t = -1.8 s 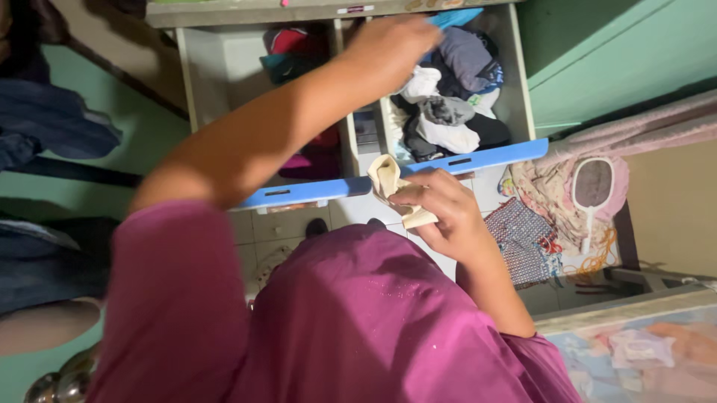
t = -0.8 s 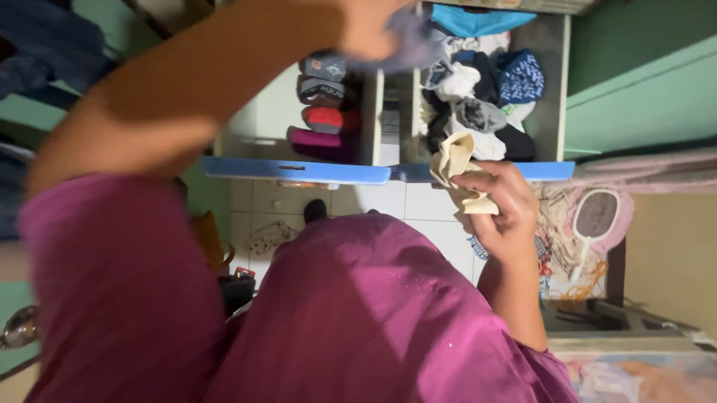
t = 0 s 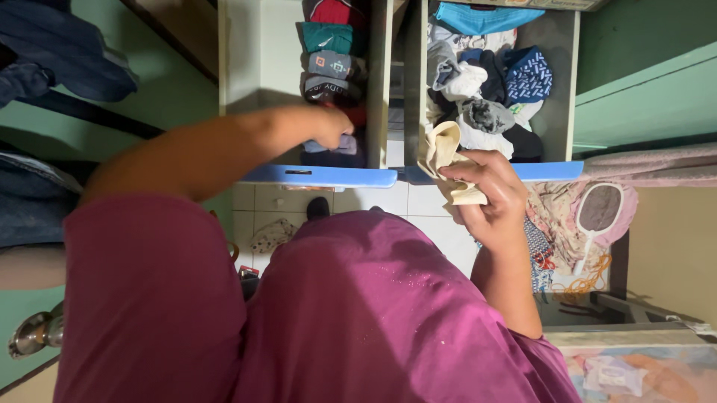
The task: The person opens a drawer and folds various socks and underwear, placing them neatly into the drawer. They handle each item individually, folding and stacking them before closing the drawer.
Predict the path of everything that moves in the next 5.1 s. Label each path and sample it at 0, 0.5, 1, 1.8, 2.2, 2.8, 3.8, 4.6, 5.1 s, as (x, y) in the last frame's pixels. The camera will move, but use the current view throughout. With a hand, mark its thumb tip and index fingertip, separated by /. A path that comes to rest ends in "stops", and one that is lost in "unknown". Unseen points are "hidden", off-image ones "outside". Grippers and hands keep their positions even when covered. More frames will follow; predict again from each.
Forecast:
cream cloth: (448, 162) (441, 164) (440, 164) (434, 166) (428, 166) (423, 183) (433, 191) (433, 182) (432, 183)
slate-gray folded underwear: (334, 146) (347, 150) (348, 152) (353, 157) (357, 153) (335, 158) stops
light gray rolled socks: (441, 67) (441, 67) (441, 67) (441, 67) (441, 67) (456, 65) (461, 66) (277, 129) (274, 139)
gray rolled socks: (485, 115) (485, 115) (485, 115) (485, 115) (485, 115) (485, 115) (485, 115) (298, 125) (292, 136)
left hand: (330, 150)/(346, 142) (332, 147)/(348, 137) (329, 148)/(338, 148) (351, 148)/(359, 146) (342, 147)/(358, 140) (439, 79)/(466, 53) (440, 91)/(451, 71) (317, 111)/(316, 102) (347, 100)/(349, 92)
right hand: (462, 187)/(450, 169) (456, 188)/(445, 169) (456, 190)/(444, 170) (446, 193)/(437, 173) (443, 195)/(433, 175) (437, 215)/(426, 191) (450, 218)/(437, 197) (447, 210)/(436, 189) (446, 209)/(435, 190)

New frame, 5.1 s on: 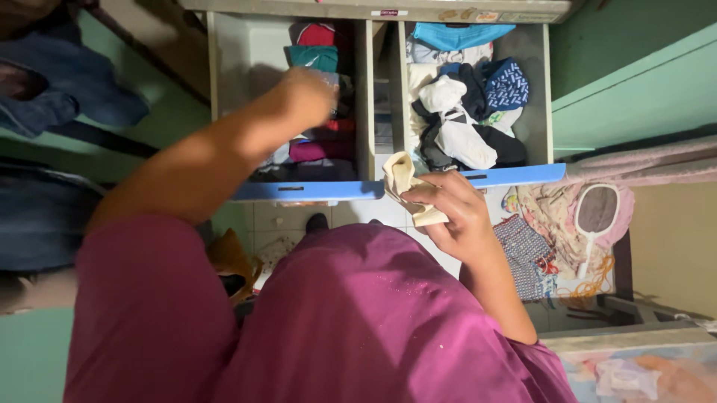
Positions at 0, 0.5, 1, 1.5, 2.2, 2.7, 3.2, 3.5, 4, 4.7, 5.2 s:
cream cloth: (408, 187) (410, 193) (389, 190) (390, 188) (397, 194) (390, 190) (392, 194) (392, 193) (401, 193) (408, 193) (409, 195)
white rolled socks: (443, 94) (454, 87) (279, 119) (275, 122) stops
white folded socks: (465, 143) (465, 143) (465, 143) (465, 143) (478, 133) (284, 92) (256, 130) (257, 115) stops
dark navy sock: (473, 88) (473, 88) (473, 88) (473, 88) (473, 88) (473, 88) (473, 88) (473, 88) (470, 102) (444, 37) (429, 91)
left hand: (327, 112)/(330, 104) (442, 84)/(462, 70) (286, 120)/(283, 111) (275, 109)/(271, 104) (462, 128)/(470, 119) (282, 86)/(288, 85) (272, 108)/(272, 111) (278, 87)/(277, 85) (459, 90)/(475, 94) (451, 5)/(440, 7) (428, 57)/(432, 50)
right hand: (423, 212)/(410, 194) (425, 219)/(413, 198) (406, 214)/(392, 196) (408, 212)/(395, 195) (413, 222)/(401, 201) (409, 214)/(394, 199) (409, 219)/(395, 202) (411, 218)/(397, 202) (419, 220)/(406, 200) (425, 219)/(413, 199) (427, 222)/(414, 201)

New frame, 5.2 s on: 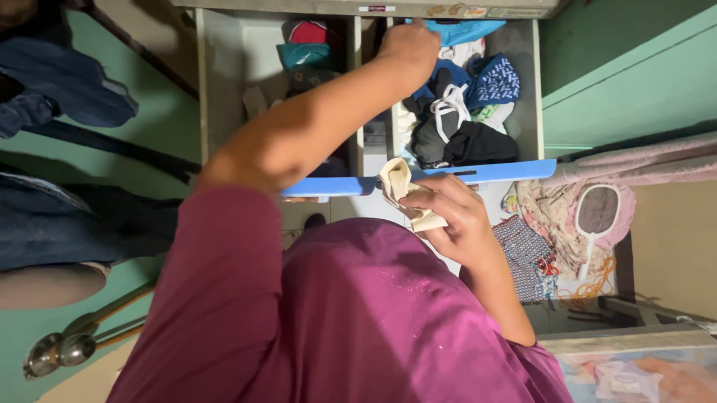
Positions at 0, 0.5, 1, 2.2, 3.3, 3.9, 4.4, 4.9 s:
cream cloth: (404, 193) (407, 194) (377, 191) (396, 189) (409, 185) (397, 164) (342, 160) (354, 162)
pale gray folded socks: hidden (409, 57) (256, 103) hidden hidden hidden hidden hidden
blue sock with white grip pattern: (494, 82) (494, 82) (494, 82) (494, 82) (501, 36) (429, 50) (276, 79) (218, 117)
left hand: (423, 53)/(427, 46) (418, 58)/(421, 53) (277, 91)/(279, 89) (413, 74)/(410, 63) (501, 23)/(504, 11) unknown
right hand: (423, 219)/(409, 199) (424, 219)/(412, 200) (397, 213)/(382, 198) (413, 215)/(400, 196) (421, 214)/(412, 192) (410, 195)/(402, 168) (364, 189)/(366, 165) (379, 129)/(384, 92)

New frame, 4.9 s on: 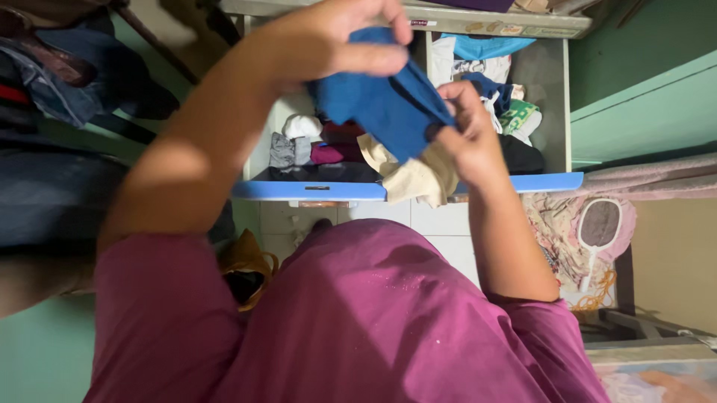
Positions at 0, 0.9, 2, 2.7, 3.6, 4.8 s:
blue sock with white grip pattern: (383, 98) (263, 83) (358, 64) (345, 117) (248, 113) (264, 115)
matching blue sock: (488, 88) (479, 87) (451, 4) (386, 13) (322, 63) (378, 64)
left hand: (393, 69)/(401, 48) (296, 79)/(292, 57) (370, 87)/(369, 64) (353, 116)/(346, 126) (319, 98)/(341, 106) (301, 114)/(320, 87)
right hand: (428, 130)/(436, 94) (491, 97)/(496, 66) outside (475, 20)/outside (367, 68)/(329, 21) (393, 68)/(380, 33)

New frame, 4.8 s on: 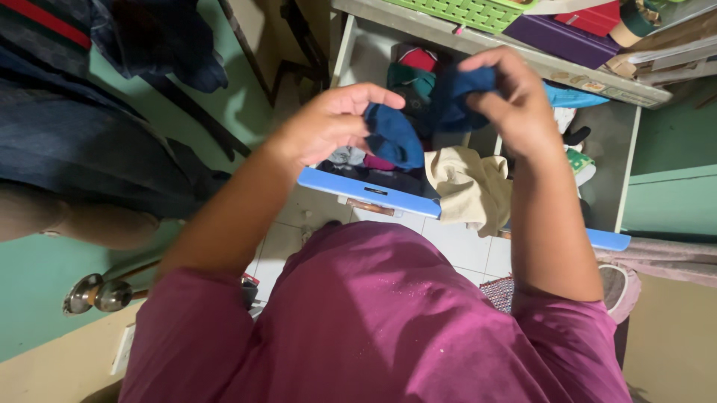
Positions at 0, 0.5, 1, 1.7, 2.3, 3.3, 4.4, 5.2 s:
blue sock with white grip pattern: (395, 137) (409, 147) (408, 137) (443, 96) (372, 149) (392, 95) (372, 54) (372, 54)
matching blue sock: (459, 95) (430, 112) (430, 118) (454, 85) (372, 141) (394, 88) (369, 63) (369, 63)
left hand: (375, 126)/(399, 105) (402, 133)/(405, 125) (415, 107)/(399, 107) (389, 124)/(374, 79) (374, 135)/(382, 126) (360, 132)/(353, 93) (400, 156)/(410, 128) (452, 165)/(462, 138)
right hand: (472, 102)/(469, 67) (441, 116)/(429, 90) (420, 132)/(421, 98) (483, 57)/(483, 31) (377, 229)/(354, 218) (391, 98)/(403, 61) (424, 131)/(416, 111) (564, 157)/(567, 145)

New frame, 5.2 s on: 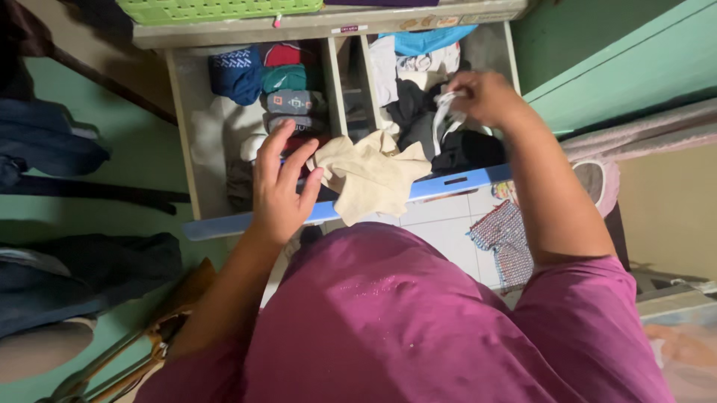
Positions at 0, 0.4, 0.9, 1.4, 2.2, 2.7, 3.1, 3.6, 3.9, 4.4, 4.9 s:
white shoelaces: (446, 110) (495, 72) (417, 92) (324, 118) (206, 117) (211, 127) (225, 120) (209, 125) (207, 132) (214, 131) (214, 131)
green and white patterned socks: (442, 111) (442, 111) (442, 111) (442, 111) (442, 111) (442, 111) (442, 111) (442, 111) (442, 111) (451, 108) (447, 74)
left hand: (321, 168)/(313, 141) (322, 167)/(315, 146) (320, 111)/(352, 98) (289, 124)/(359, 155) (207, 81)/(210, 50) (254, 151)/(233, 111) (198, 141)/(157, 102) (180, 150)/(173, 128) (201, 155)/(199, 134) (229, 152)/(231, 135) (210, 153)/(213, 140)
right hand: (452, 106)/(451, 94) (534, 45)/(531, 33) (451, 61)/(458, 47) (357, 46)/(353, 28) (263, 105)/(230, 140) (242, 127)/(228, 101) (230, 107)/(238, 82) (254, 139)/(236, 138) (242, 152)/(239, 136) (444, 88)/(454, 72) (444, 100)/(460, 45)

